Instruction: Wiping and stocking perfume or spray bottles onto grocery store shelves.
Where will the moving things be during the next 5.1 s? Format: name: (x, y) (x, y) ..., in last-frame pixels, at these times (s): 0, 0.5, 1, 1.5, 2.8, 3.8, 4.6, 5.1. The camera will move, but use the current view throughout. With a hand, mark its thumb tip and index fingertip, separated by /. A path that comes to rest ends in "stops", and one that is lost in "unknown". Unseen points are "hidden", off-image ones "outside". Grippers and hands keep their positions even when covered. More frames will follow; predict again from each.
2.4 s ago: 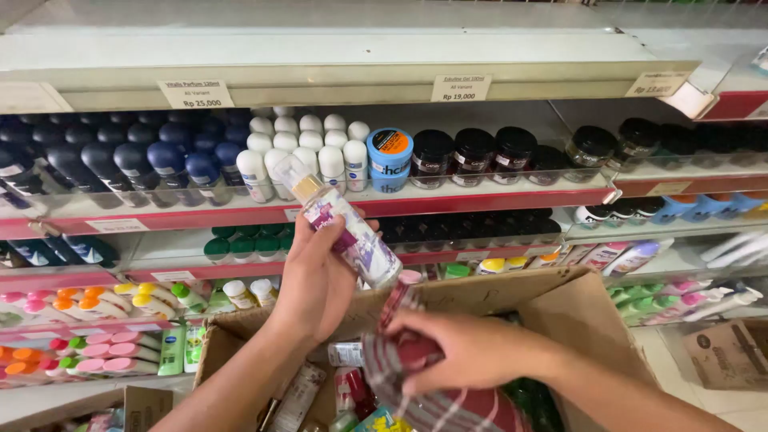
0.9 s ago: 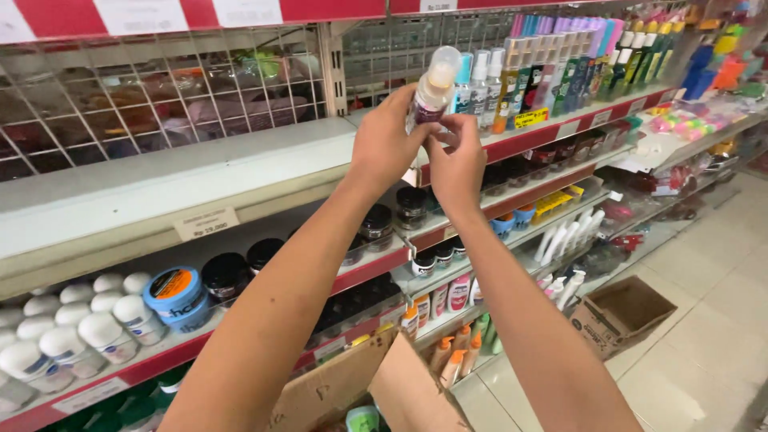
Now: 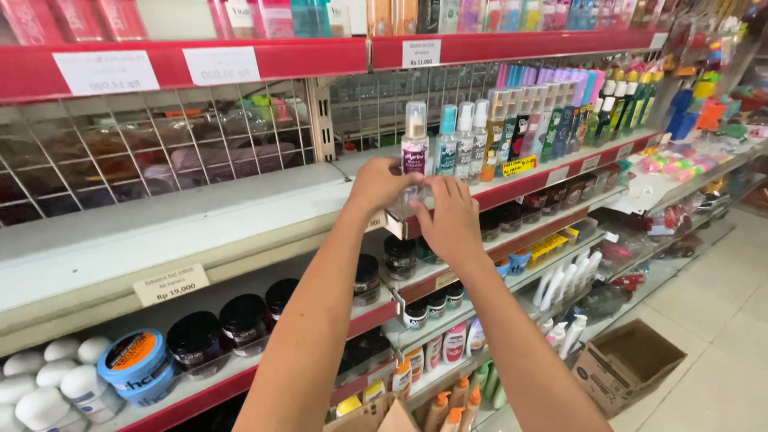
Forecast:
left hand: (420, 179)/(409, 170) (413, 194)/(405, 177) (421, 194)/(409, 181) (420, 197)/(408, 185) (418, 190)/(404, 176) outside outside outside
right hand: (414, 204)/(426, 183) (422, 210)/(429, 186) (422, 211)/(434, 185) (421, 213)/(432, 190) (420, 215)/(430, 189) outside outside outside

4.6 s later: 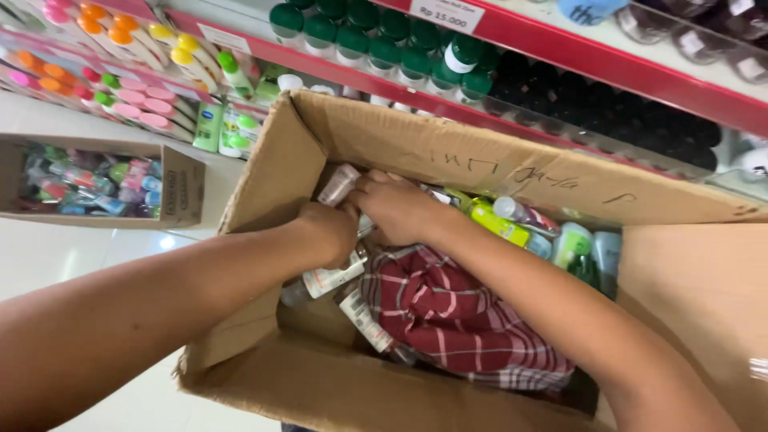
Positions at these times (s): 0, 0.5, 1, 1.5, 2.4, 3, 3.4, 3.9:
red plaid cloth: (456, 318) (456, 318) (456, 318) (732, 142) (711, 100) (577, 125) (660, 118) (642, 106)
white floral spray bottle: (360, 226) (512, 181) (587, 78) (600, 116) (624, 219) hidden hidden hidden
left hand: (341, 268)/(341, 202) (468, 169)/(479, 145) outside (617, 73)/(637, 31) (631, 131)/(668, 131) (580, 123)/(617, 129) (628, 122)/(659, 105) (569, 116)/(625, 107)
right hand: (375, 239)/(355, 208) (554, 222)/(526, 183) (449, 341)/(434, 226) outside outside (548, 265)/(541, 189) (593, 216)/(541, 193) (530, 260)/(531, 196)

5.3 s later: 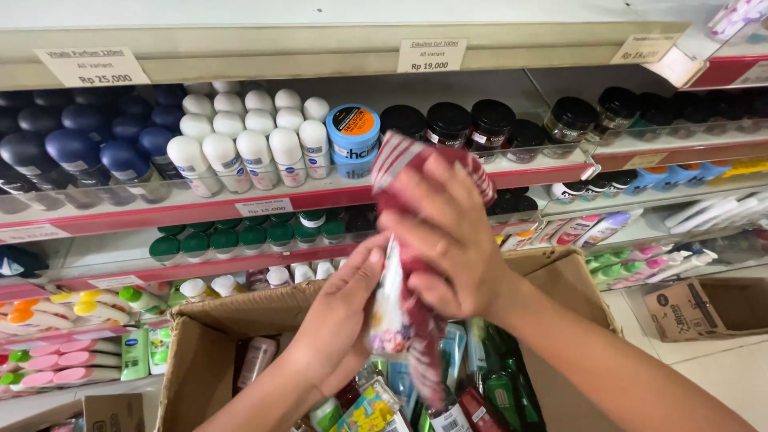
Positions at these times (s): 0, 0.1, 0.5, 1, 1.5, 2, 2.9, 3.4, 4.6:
red plaid cloth: (426, 228) (416, 223) (425, 286) (376, 244) (445, 264) (442, 289) (385, 305) (423, 333) (422, 242)
white floral spray bottle: (390, 300) (385, 306) (400, 298) (339, 241) (362, 245) (378, 236) (399, 224) (339, 273) (329, 259)
left hand: (375, 257)/(404, 241) (374, 258)/(408, 239) (388, 263)/(429, 254) (341, 256)/(374, 246) (345, 264)/(356, 224) (425, 363)/(438, 323) (373, 279)/(383, 277) (305, 253)/(336, 217) (292, 239)/(333, 215)
right hand: (411, 278)/(394, 215) (396, 307)/(374, 250) (418, 272)/(406, 200) (369, 330)/(332, 312) (494, 205)/(505, 144) (463, 241)/(475, 189) (379, 323)/(395, 258) (413, 274)/(384, 274) (454, 337)/(431, 236)

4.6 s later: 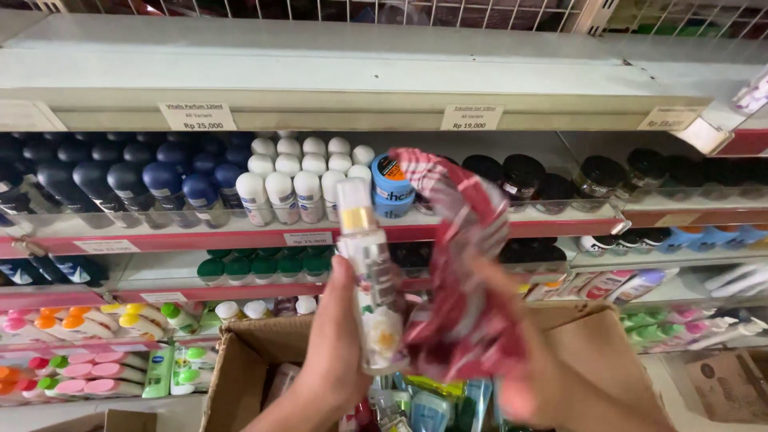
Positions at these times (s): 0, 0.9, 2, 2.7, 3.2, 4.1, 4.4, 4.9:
red plaid cloth: (462, 270) (431, 305) (401, 307) (430, 319) (475, 261) (437, 312) (441, 331) (396, 340)
white floral spray bottle: (372, 282) hidden hidden (350, 266) (413, 313) (372, 296) (389, 296) (411, 302)
left hand: (344, 261)/(377, 243) (397, 315)/(405, 295) (419, 315)/(430, 271) (354, 264)/(373, 257) (432, 318)/(428, 281) (397, 310)/(397, 273) (394, 297)/(409, 269) (387, 292)/(429, 311)
right hand: (490, 356)/(470, 266) (435, 345)/(419, 271) (396, 416)/(365, 376) (460, 324)/(457, 295) (510, 258)/(525, 207) (455, 288)/(446, 291) (420, 350)/(422, 281) (409, 389)/(384, 367)

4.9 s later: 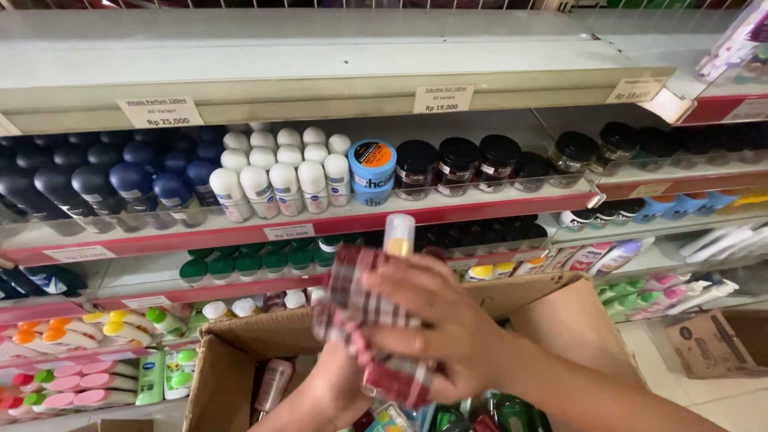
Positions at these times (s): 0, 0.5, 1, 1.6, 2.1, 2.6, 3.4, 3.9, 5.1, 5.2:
red plaid cloth: (374, 326) (405, 281) (412, 264) (392, 338) (413, 258) (426, 272) (421, 271) (412, 316) (413, 293) (411, 311)
white floral spray bottle: (391, 288) (396, 317) (390, 306) (374, 272) (376, 302) (380, 320) (373, 323) (370, 306) (368, 301) (367, 301)
left hand: (367, 281)/(410, 296) (372, 286)/(396, 271) (366, 289)/(390, 290) (341, 257)/(374, 250) (355, 274)/(380, 271) (365, 276)/(400, 286) (359, 286)/(386, 274) (345, 269)/(376, 274) (350, 271)/(378, 280) (350, 270)/(380, 283)
right hand: (391, 373)/(363, 353) (389, 339)/(402, 315) (406, 301)/(406, 278) (402, 364)/(366, 358) (426, 309)/(392, 271) (431, 298)/(401, 262) (431, 311)/(393, 276) (414, 335)/(372, 308) (420, 325)/(379, 291) (428, 328)/(381, 294)

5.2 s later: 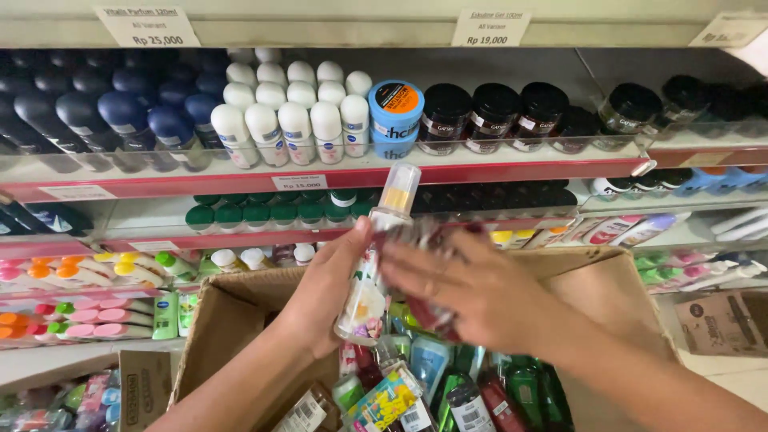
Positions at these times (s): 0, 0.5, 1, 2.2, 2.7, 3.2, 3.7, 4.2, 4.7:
red plaid cloth: (426, 274) (396, 322) (403, 299) (390, 324) (399, 314) (408, 267) (412, 265) (404, 266) (393, 278)
white floral spray bottle: (377, 258) (383, 253) (387, 247) (368, 246) (354, 253) (322, 234) (322, 234) (329, 239) (327, 241)
left hand: (359, 223)/(393, 239) (361, 221)/(397, 236) (357, 218)/(394, 227) (347, 216)/(388, 243) (327, 204)/(377, 232) (290, 199)/(332, 211) (289, 203)/(328, 214) (298, 208)/(333, 219) (293, 213)/(337, 219)
right hand: (443, 292)/(395, 252) (430, 342)/(360, 333) (433, 326)/(362, 319) (426, 346)/(352, 338) (415, 347)/(354, 341) (422, 308)/(371, 284) (435, 304)/(367, 282) (431, 315)/(362, 292) (420, 319)/(352, 295)

